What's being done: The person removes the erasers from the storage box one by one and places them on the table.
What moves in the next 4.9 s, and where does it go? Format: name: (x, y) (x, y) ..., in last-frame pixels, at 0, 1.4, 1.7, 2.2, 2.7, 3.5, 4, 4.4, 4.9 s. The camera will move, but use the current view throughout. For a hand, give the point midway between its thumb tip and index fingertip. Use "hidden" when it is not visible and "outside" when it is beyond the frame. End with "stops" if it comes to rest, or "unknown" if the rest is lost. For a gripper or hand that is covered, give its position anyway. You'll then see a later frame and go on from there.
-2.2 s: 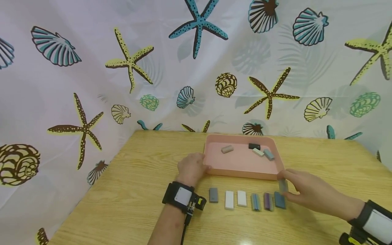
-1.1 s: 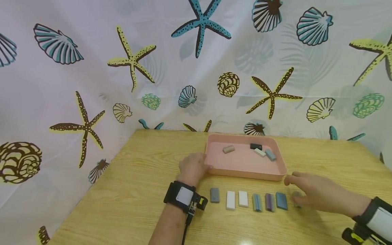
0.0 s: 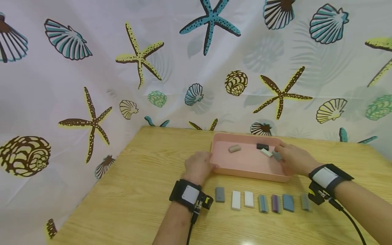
light blue eraser: (277, 156) (274, 155) (268, 156) (260, 161) (248, 180) (223, 210) (218, 222) stops
right hand: (275, 156) (266, 153) (263, 155) (257, 163) (245, 180) (222, 208) (216, 220) (218, 221) (239, 178)

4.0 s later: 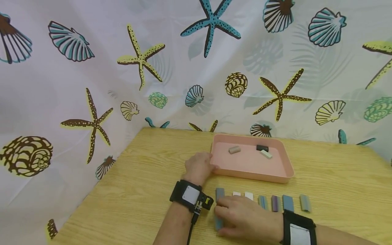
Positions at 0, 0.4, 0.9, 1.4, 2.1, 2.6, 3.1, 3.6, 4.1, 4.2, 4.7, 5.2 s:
pale green eraser: (266, 154) (266, 154) (266, 154) (266, 154) hidden hidden (262, 154) (255, 161) (244, 182) (241, 192) (237, 216) (236, 223)
right hand: (216, 221) (219, 221) (239, 179) (261, 153) (260, 151) (259, 152) (257, 153) (252, 161) (240, 180) (238, 190) (234, 213) (232, 220)

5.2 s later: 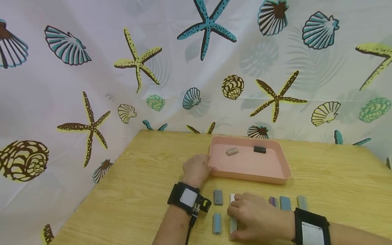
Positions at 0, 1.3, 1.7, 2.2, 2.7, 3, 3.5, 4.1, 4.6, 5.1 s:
taupe eraser: (232, 151) (232, 151) (232, 151) (230, 152) (229, 152) (229, 152) (229, 152) (235, 157) (242, 163) (251, 180)
right hand: (229, 222) (240, 165) (236, 152) (230, 148) (229, 150) (229, 149) (230, 150) (235, 155) (242, 163) (250, 179)

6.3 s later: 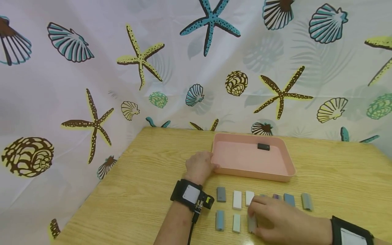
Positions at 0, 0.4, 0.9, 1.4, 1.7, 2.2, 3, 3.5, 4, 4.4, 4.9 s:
black eraser: (263, 146) (263, 146) (263, 146) (263, 146) (259, 146) (259, 145) (258, 149) (253, 154) (255, 162) (260, 172) (262, 192)
right hand: (249, 218) (256, 182) (261, 159) (262, 149) (262, 146) (258, 146) (255, 147) (250, 154) (252, 162) (256, 171) (257, 190)

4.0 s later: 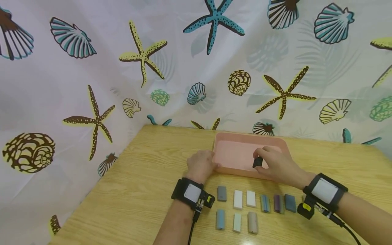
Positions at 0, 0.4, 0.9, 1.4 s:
black eraser: (258, 162) (262, 172) (264, 193) (267, 209)
right hand: (253, 162) (257, 171) (258, 190) (259, 206)

